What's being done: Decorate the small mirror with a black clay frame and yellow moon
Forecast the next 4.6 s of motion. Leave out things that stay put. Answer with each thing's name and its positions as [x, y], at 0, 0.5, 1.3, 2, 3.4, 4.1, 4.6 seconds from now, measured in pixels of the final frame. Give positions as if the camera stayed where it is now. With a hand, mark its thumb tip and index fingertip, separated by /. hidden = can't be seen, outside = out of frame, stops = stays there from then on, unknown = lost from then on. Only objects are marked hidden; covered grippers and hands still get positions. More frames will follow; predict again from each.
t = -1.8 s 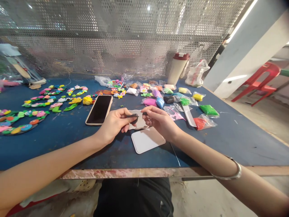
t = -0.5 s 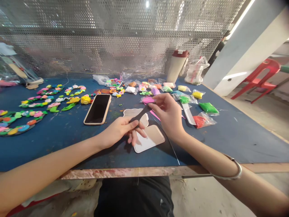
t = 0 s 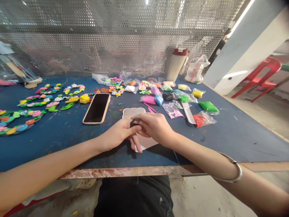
large black clay lump: [135, 124] [136, 119] [140, 116] [139, 122] [133, 119] hidden hidden
left hand: [144, 128]/[146, 139] [146, 135]/[148, 120] [145, 136]/[151, 118] [147, 130]/[152, 130] [139, 121]/[143, 118] [126, 107]/[128, 108] [138, 137]/[153, 134]
right hand: [137, 121]/[132, 122] [140, 119]/[137, 96] [149, 102]/[147, 89] [136, 114]/[131, 116] [138, 119]/[133, 116] [146, 109]/[143, 114] [144, 105]/[143, 114]

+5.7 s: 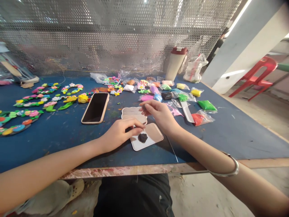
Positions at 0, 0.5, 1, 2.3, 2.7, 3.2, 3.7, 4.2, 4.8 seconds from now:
small black clay piece: [144, 108] [141, 114] [138, 115] [138, 115] [137, 112] [135, 115] [134, 119] [134, 112] [132, 118]
left hand: [143, 129]/[144, 130] [134, 116]/[134, 123] [131, 113]/[132, 121] [131, 113]/[131, 121] [133, 114]/[132, 123] [133, 115]/[131, 125] [134, 114]/[134, 112] [130, 112]/[130, 115] [131, 111]/[129, 123]
right hand: [144, 105]/[141, 107] [139, 108]/[142, 120] [137, 117]/[137, 116] [137, 118]/[136, 114] [138, 112]/[138, 115] [136, 117]/[136, 117] [136, 120]/[135, 115] [144, 117]/[138, 108] [143, 115]/[140, 109]

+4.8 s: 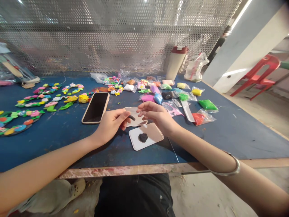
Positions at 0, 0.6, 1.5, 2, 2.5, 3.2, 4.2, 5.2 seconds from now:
small black clay piece: [132, 118] [134, 112] [134, 115] [132, 110] [132, 111] stops
left hand: [131, 111]/[130, 123] [133, 115]/[131, 111] [135, 117]/[132, 118] [131, 110]/[130, 114] [132, 111]/[130, 115] stops
right hand: [143, 115]/[140, 109] [139, 113]/[139, 116] [139, 117]/[135, 119] [138, 113]/[140, 115] [138, 115]/[139, 117] [137, 115]/[140, 118] [138, 113]/[141, 118] [137, 116]/[139, 118]

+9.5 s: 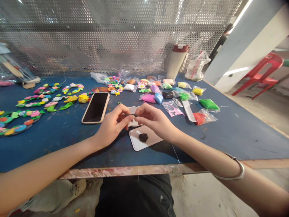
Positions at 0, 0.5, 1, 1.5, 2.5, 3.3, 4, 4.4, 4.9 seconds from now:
small black clay piece: [133, 116] [136, 115] [133, 115] [141, 110] [137, 112] [134, 116] [133, 115] [136, 116] [135, 114]
left hand: [134, 117]/[129, 117] [134, 116]/[133, 114] [134, 117]/[131, 112] [123, 105]/[125, 113] [133, 112]/[132, 116] [134, 114]/[132, 118] [132, 119]/[135, 120] [136, 119]/[139, 118] [135, 117]/[133, 120]
right hand: [134, 120]/[138, 117] [140, 110]/[139, 115] [137, 113]/[137, 114] [142, 103]/[145, 119] [138, 115]/[137, 112] [136, 117]/[137, 118] [137, 118]/[136, 124] [140, 115]/[138, 120] [138, 113]/[136, 117]

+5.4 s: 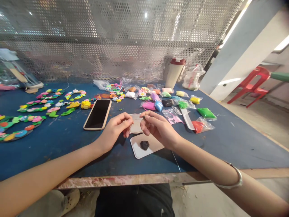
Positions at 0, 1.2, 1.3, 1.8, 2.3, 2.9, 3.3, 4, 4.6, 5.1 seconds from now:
small black clay piece: [141, 116] [139, 120] [140, 118] [143, 118] [137, 124] [138, 120] [138, 120] [137, 121] stops
left hand: [134, 120]/[132, 126] [130, 118]/[125, 130] [131, 118]/[125, 131] [131, 117]/[126, 129] [138, 121]/[133, 131] [135, 122]/[137, 119] [136, 123]/[137, 120] [136, 123]/[135, 121] stops
right hand: [144, 116]/[140, 119] [138, 123]/[138, 119] [140, 116]/[140, 122] [143, 114]/[139, 126] [137, 127]/[134, 121] [139, 123]/[139, 120] [140, 122]/[140, 119] [138, 124]/[142, 126] [144, 128]/[147, 127] [143, 130]/[145, 131]

